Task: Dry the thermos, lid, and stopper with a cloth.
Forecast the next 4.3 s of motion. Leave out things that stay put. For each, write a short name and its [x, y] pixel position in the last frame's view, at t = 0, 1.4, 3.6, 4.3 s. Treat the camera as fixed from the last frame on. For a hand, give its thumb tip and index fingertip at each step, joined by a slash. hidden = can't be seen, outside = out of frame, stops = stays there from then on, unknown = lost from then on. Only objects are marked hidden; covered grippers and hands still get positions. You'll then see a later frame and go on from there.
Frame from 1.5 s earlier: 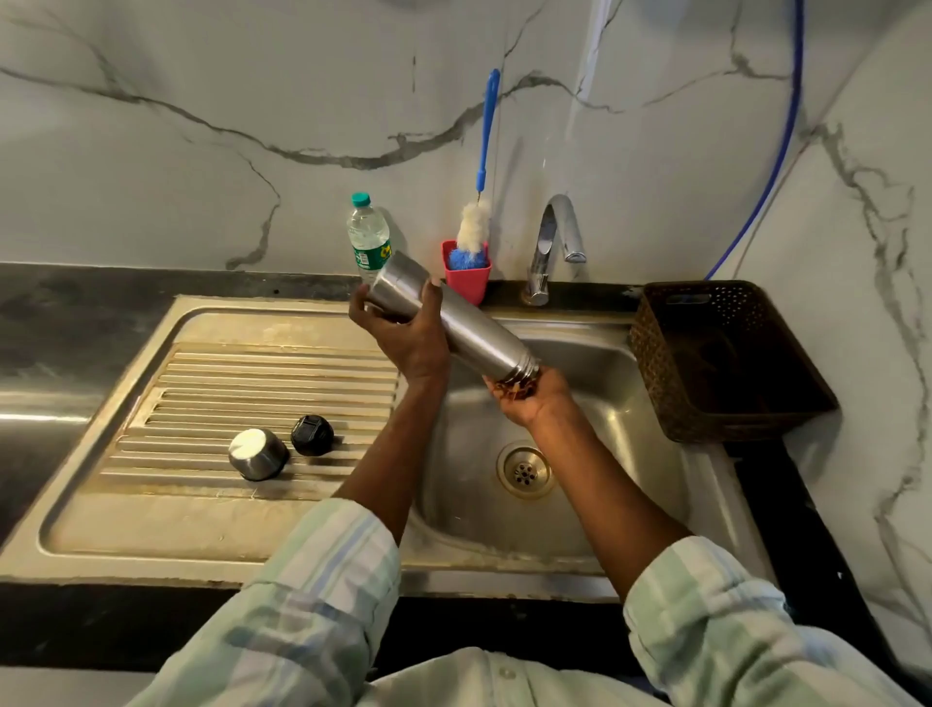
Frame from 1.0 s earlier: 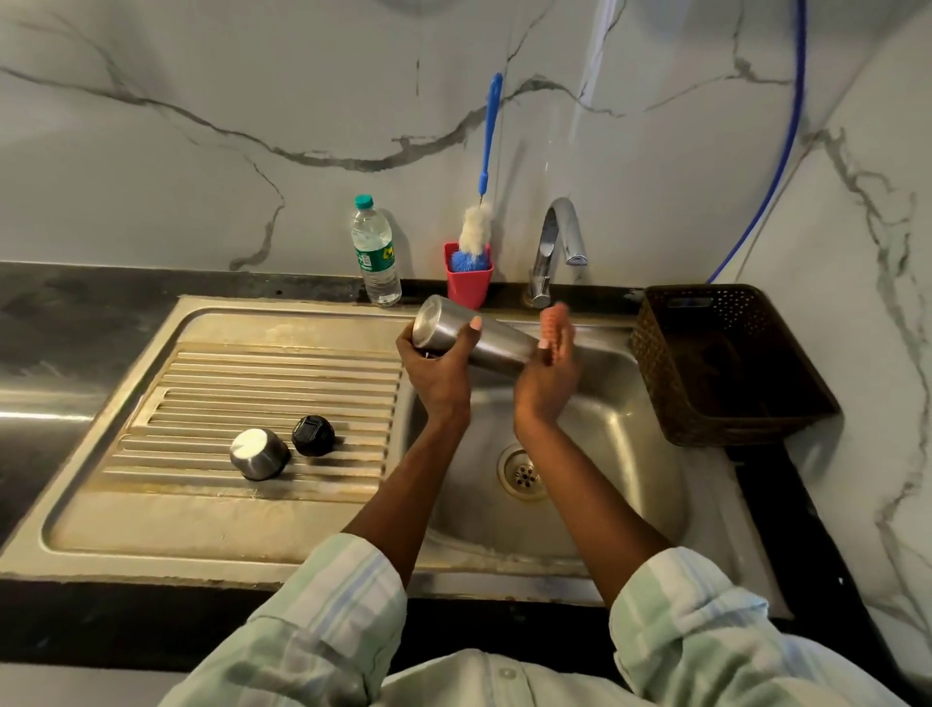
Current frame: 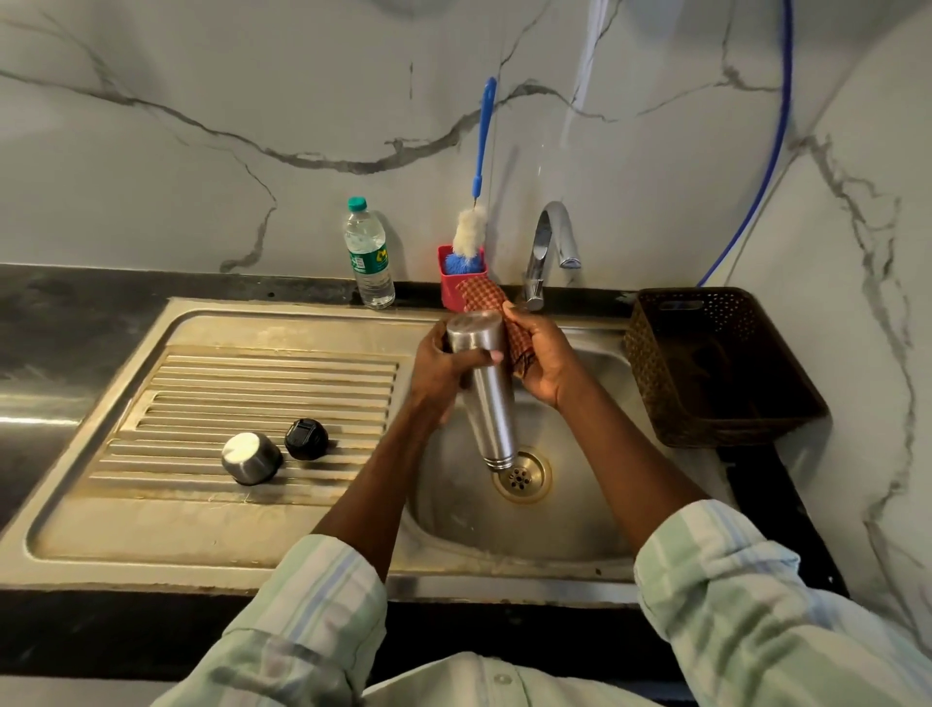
steel thermos body: [488, 391] [358, 326] [260, 335] [264, 339]
red checkered cloth: [499, 318] [445, 361] [347, 359] [335, 427]
left hand: [500, 361]/[477, 327] [356, 283]/[305, 269] [290, 388]/[286, 363] [259, 457]/[226, 434]
right hand: [501, 310]/[485, 315] [450, 344]/[430, 350] [334, 368]/[337, 356] [333, 416]/[327, 417]

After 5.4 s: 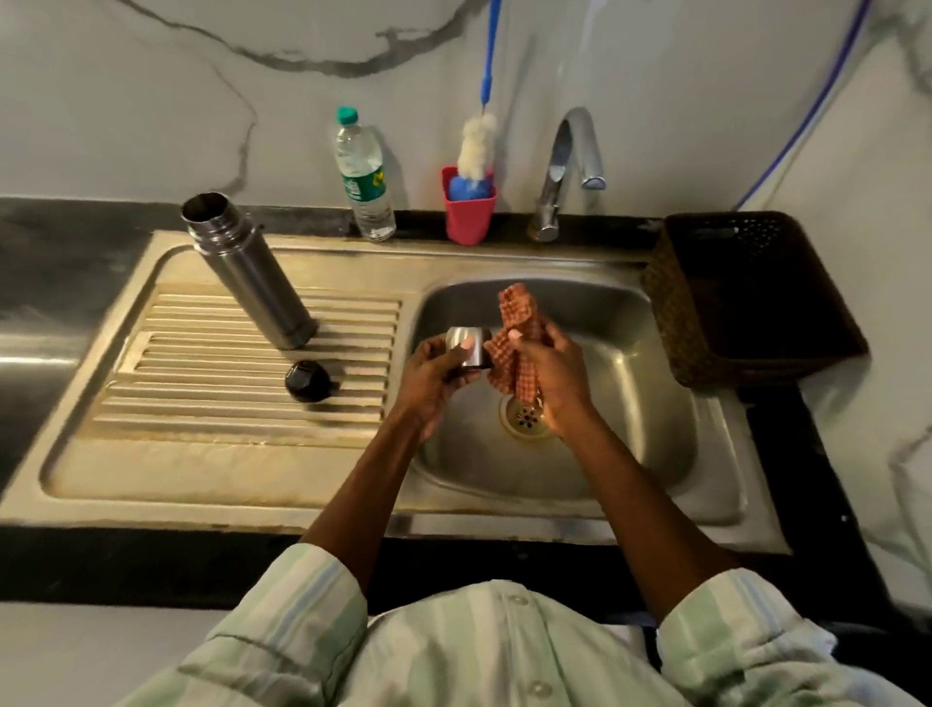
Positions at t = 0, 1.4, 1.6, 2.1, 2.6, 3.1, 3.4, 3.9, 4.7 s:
steel cup-shaped lid: [466, 347] [487, 331] [470, 326] [480, 322] [473, 310] [483, 316] [488, 312] [481, 300] [488, 283]
red checkered cloth: [515, 343] [513, 352] [488, 297] [496, 300] [483, 289] [507, 331] [506, 280] [499, 276] [522, 308]
left hand: [470, 346]/[464, 343] [469, 320]/[468, 309] [462, 313]/[466, 298] [477, 311]/[491, 310] [465, 322]/[470, 299] [482, 312]/[468, 294] [467, 299]/[482, 299] [480, 307]/[485, 293] [479, 293]/[495, 285]
right hand: [510, 337]/[513, 313] [491, 299]/[480, 314] [479, 295]/[486, 281] [478, 325]/[498, 272] [457, 319]/[477, 258] [501, 276]/[476, 290] [489, 286]/[500, 254] [479, 281]/[490, 255] [505, 269]/[484, 265]

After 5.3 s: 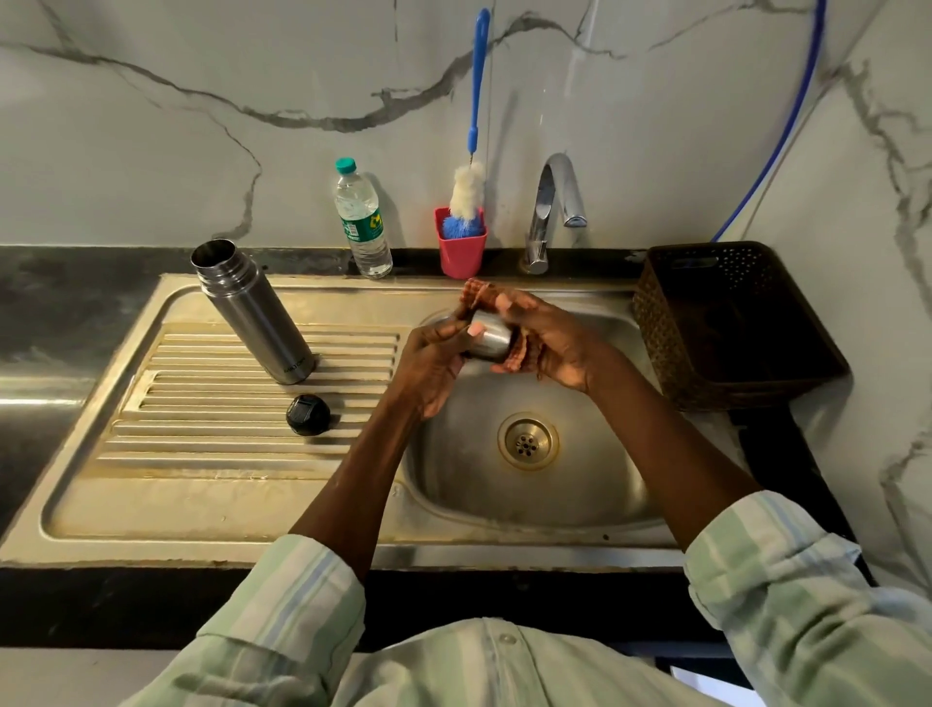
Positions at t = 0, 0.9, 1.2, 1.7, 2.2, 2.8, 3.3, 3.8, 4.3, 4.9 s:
steel cup-shaped lid: [492, 337] [465, 319] [463, 321] [479, 333] [480, 326] [486, 334] [481, 332] [447, 343] [464, 348] [466, 342]
red checkered cloth: [517, 338] [475, 289] [482, 290] [485, 293] [521, 343] [508, 329] [497, 376] [501, 342] [494, 367] [492, 365]
left hand: [484, 332]/[492, 325] [475, 339]/[491, 334] [466, 337]/[475, 332] [474, 346]/[486, 342] [471, 338]/[482, 327] [491, 349]/[486, 336] [482, 340]/[458, 326] [440, 321]/[449, 328] [460, 322]/[464, 330] [463, 321]/[471, 326]
right hand: [494, 307]/[479, 301] [476, 302]/[483, 279] [477, 322]/[485, 293] [485, 307]/[489, 291] [488, 297]/[470, 314] [507, 310]/[481, 321] [504, 334]/[479, 339] [494, 319]/[494, 320] [484, 346]/[469, 358] [480, 341]/[469, 353]

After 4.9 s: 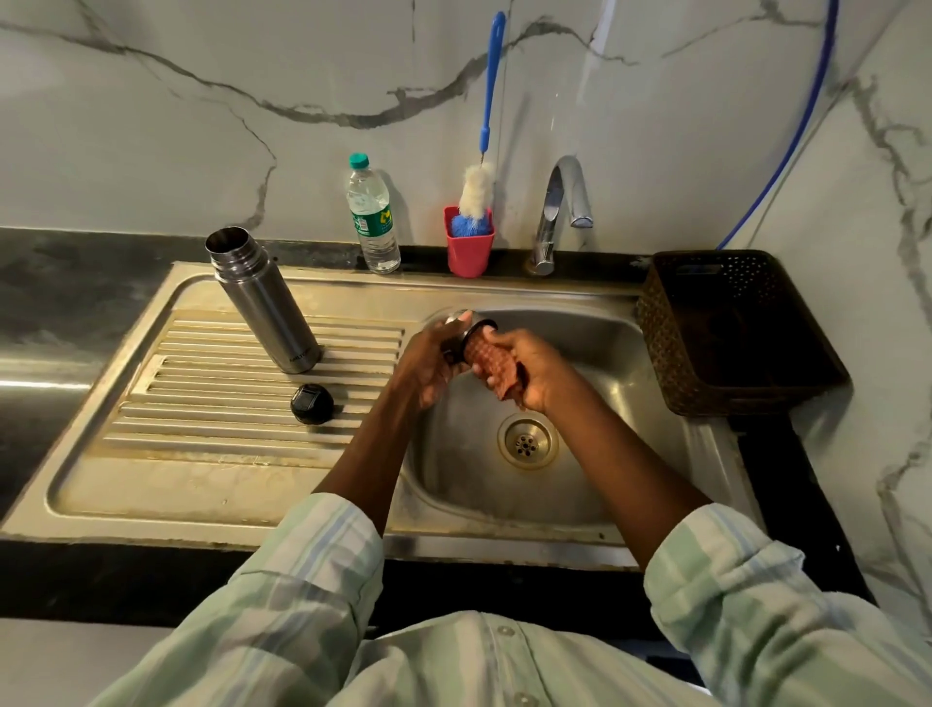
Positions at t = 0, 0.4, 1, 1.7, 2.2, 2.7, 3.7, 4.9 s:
steel cup-shaped lid: [470, 338] [464, 349] [403, 347] [239, 423] [248, 429] stops
black stopper: [312, 404] [312, 404] [312, 404] [312, 404] [310, 403] [392, 370] [565, 373] [527, 348]
red checkered cloth: [495, 361] [484, 367] [467, 375] [367, 401] [371, 407] [465, 377] [565, 336] [542, 307]
left hand: [468, 317]/[476, 322] [473, 323]/[471, 342] [395, 332]/[398, 336] [268, 419]/[218, 413] [317, 402]/[276, 378] [415, 375]/[399, 362] [573, 359]/[578, 364] [530, 331]/[534, 337]
right hand: [484, 337]/[472, 348] [480, 369]/[465, 355] [466, 358]/[442, 360] [358, 406]/[352, 401] [365, 412]/[360, 402] [460, 375]/[458, 348] [586, 334]/[573, 329] [555, 318]/[550, 309]

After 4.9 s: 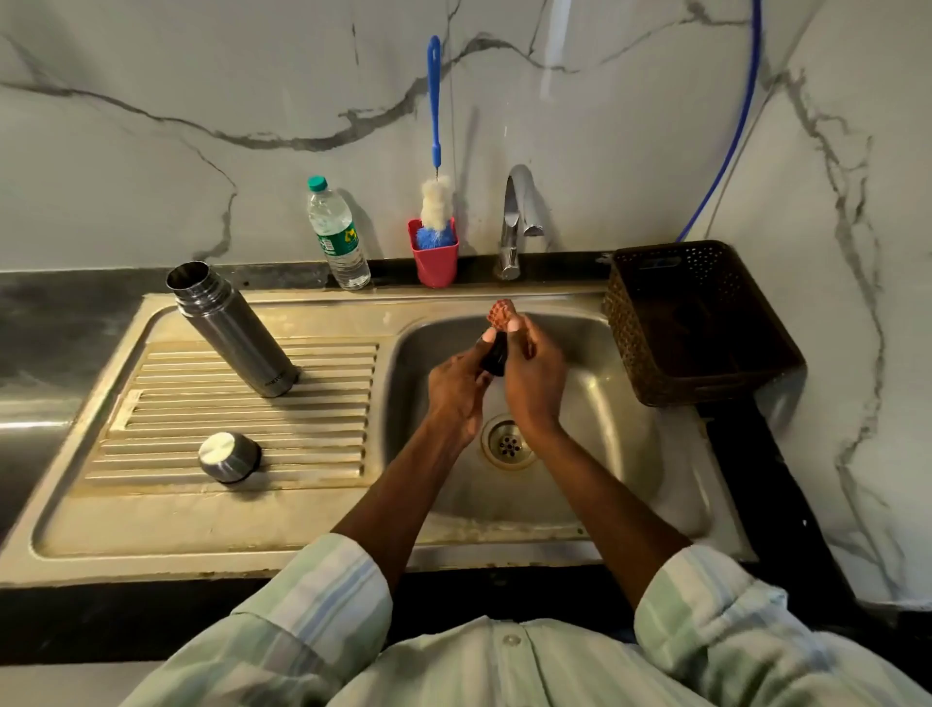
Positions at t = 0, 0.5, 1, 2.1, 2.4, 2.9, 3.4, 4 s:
black stopper: [495, 354] [504, 359] [499, 356] [501, 339] [490, 347] [482, 352] [404, 367] [302, 411]
red checkered cloth: [504, 315] [502, 320] [499, 317] [506, 380] [514, 364] [503, 357] [451, 367] [385, 392]
left hand: [494, 340]/[499, 344] [508, 349]/[501, 356] [490, 341]/[497, 349] [507, 342]/[498, 323] [504, 357]/[476, 338] [491, 355]/[483, 343] [428, 368]/[412, 346] [321, 420]/[291, 398]
right hand: [516, 325]/[512, 316] [519, 324]/[515, 318] [516, 325]/[511, 317] [507, 351]/[485, 352] [518, 344]/[499, 339] [501, 332]/[494, 326] [448, 355]/[442, 342] [373, 384]/[370, 371]

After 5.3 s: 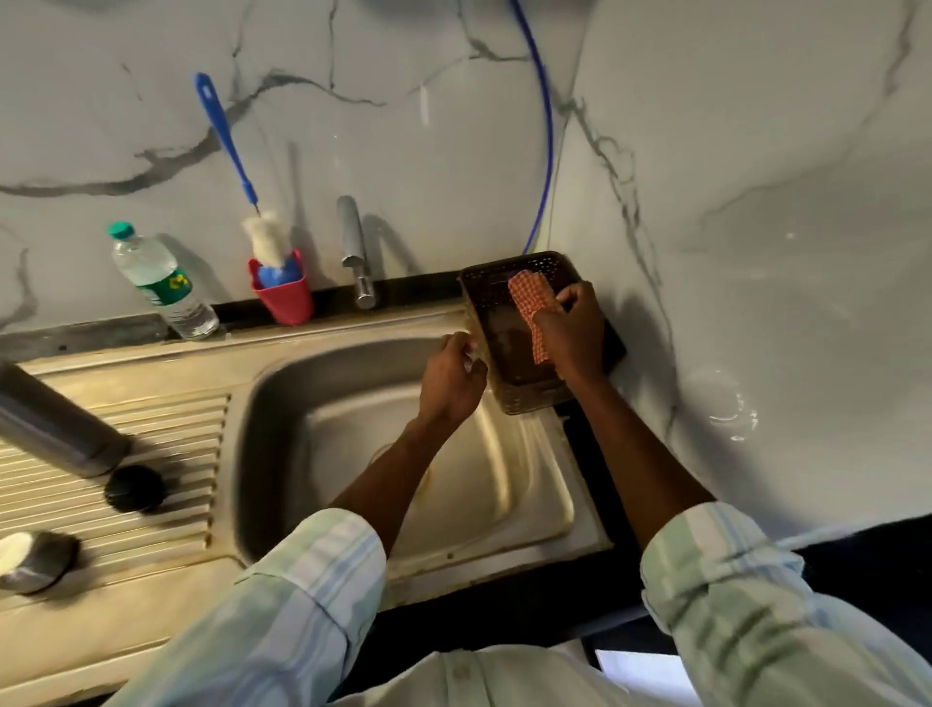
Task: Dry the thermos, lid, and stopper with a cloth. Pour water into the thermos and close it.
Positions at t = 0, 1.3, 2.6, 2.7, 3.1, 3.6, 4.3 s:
red checkered cloth: [533, 312] [535, 337] stops
plastic water bottle with green cap: [163, 283] [163, 283] [152, 300] [148, 311] [144, 404] [53, 477] outside
left hand: [476, 364]/[475, 349] [148, 386]/[147, 368] [184, 310]/[119, 284] [176, 319]/[119, 292] [173, 412]/[121, 400] [92, 476]/[47, 435] outside
right hand: [539, 308]/[557, 304] [200, 342]/[192, 337] [79, 255]/[126, 250] [64, 263]/[116, 257] [22, 335]/[116, 338] outside outside

